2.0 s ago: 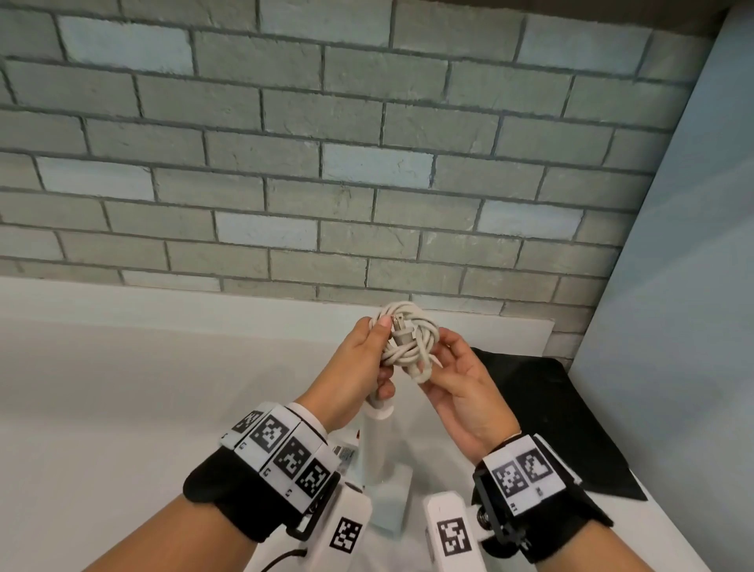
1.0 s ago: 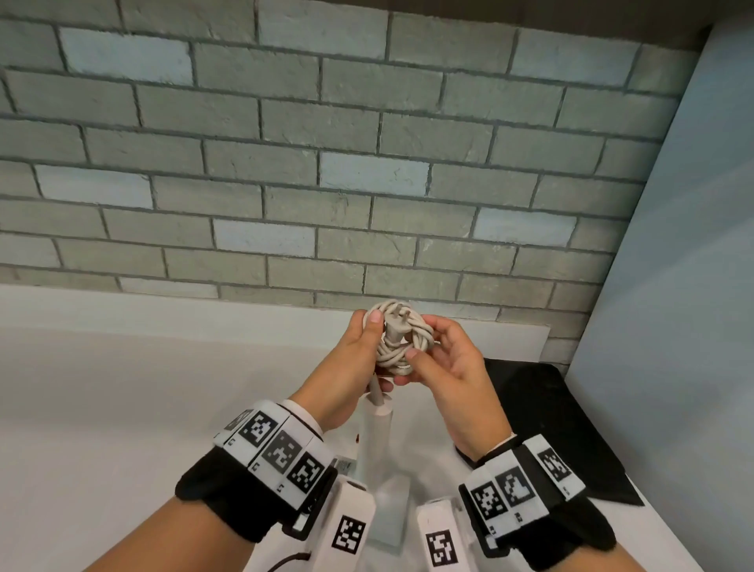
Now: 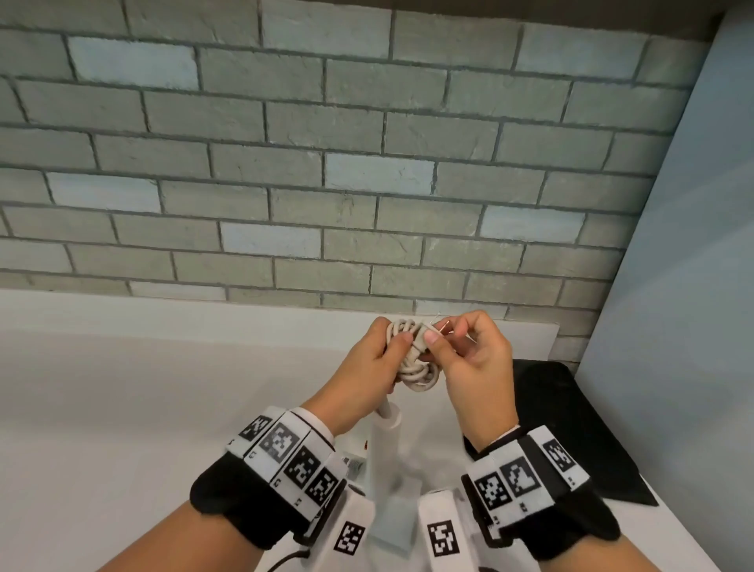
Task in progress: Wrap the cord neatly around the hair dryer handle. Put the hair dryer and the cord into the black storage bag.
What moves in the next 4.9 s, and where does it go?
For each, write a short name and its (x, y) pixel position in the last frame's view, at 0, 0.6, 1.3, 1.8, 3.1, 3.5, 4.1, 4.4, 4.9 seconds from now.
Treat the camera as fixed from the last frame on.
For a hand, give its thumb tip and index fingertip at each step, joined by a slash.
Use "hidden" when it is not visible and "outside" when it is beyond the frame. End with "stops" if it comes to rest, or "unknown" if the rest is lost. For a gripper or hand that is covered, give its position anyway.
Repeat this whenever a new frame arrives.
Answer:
white hair dryer with coiled cord: (384, 446) (378, 448) (359, 434) (381, 468) (385, 459) (385, 459) (385, 459) (379, 451) (389, 447)
black zippered storage bag: (568, 425) (568, 425) (568, 425) (568, 425) (489, 442) (444, 400) (201, 467) (210, 470) (218, 456)
left hand: (410, 326)/(406, 346) (410, 350)/(422, 340) (360, 444)/(362, 428) (340, 563)/(348, 548) (398, 420)/(415, 387) (362, 325)/(371, 313) (267, 480)/(257, 451) (239, 543)/(257, 508) (235, 512)/(256, 492)
right hand: (428, 334)/(452, 341) (392, 334)/(415, 304) (379, 459)/(367, 418) (384, 481)/(365, 445) (498, 407)/(475, 392) (478, 372)/(442, 357) (354, 536)/(317, 499) (351, 538)/(342, 503) (349, 497)/(355, 479)

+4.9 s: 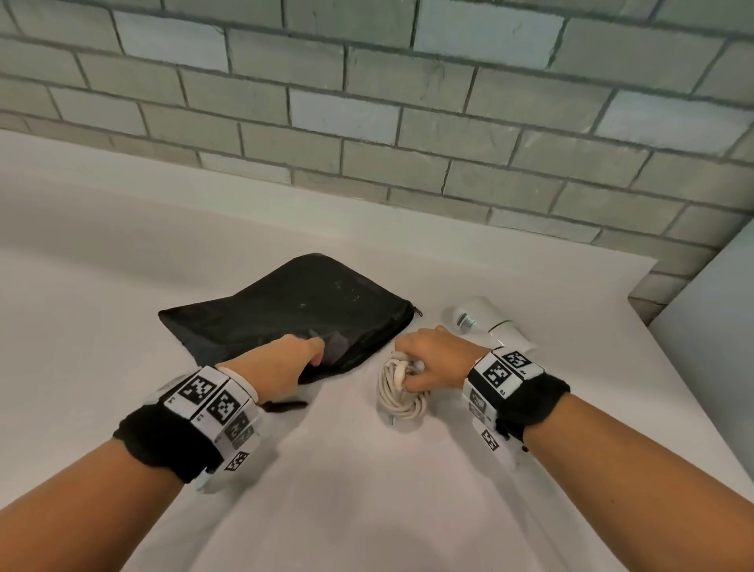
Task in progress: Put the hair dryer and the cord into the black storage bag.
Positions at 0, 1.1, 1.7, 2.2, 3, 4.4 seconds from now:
white hair dryer with coiled cord: (459, 342) (440, 354) (398, 423) (380, 375) (372, 377) hidden
black zippered storage bag: (295, 316) (297, 320) (380, 328) (420, 347) (441, 338) (431, 341)
left hand: (299, 374)/(318, 361) (263, 340)/(280, 331) (411, 366)/(429, 325) (324, 341)/(342, 327) (325, 373)/(345, 364) (527, 421)/(497, 424)
right hand: (403, 382)/(412, 368) (421, 359)/(437, 358) (350, 481)/(354, 456) (382, 371)/(395, 363) (383, 372)/(377, 332) (516, 393)/(510, 382)

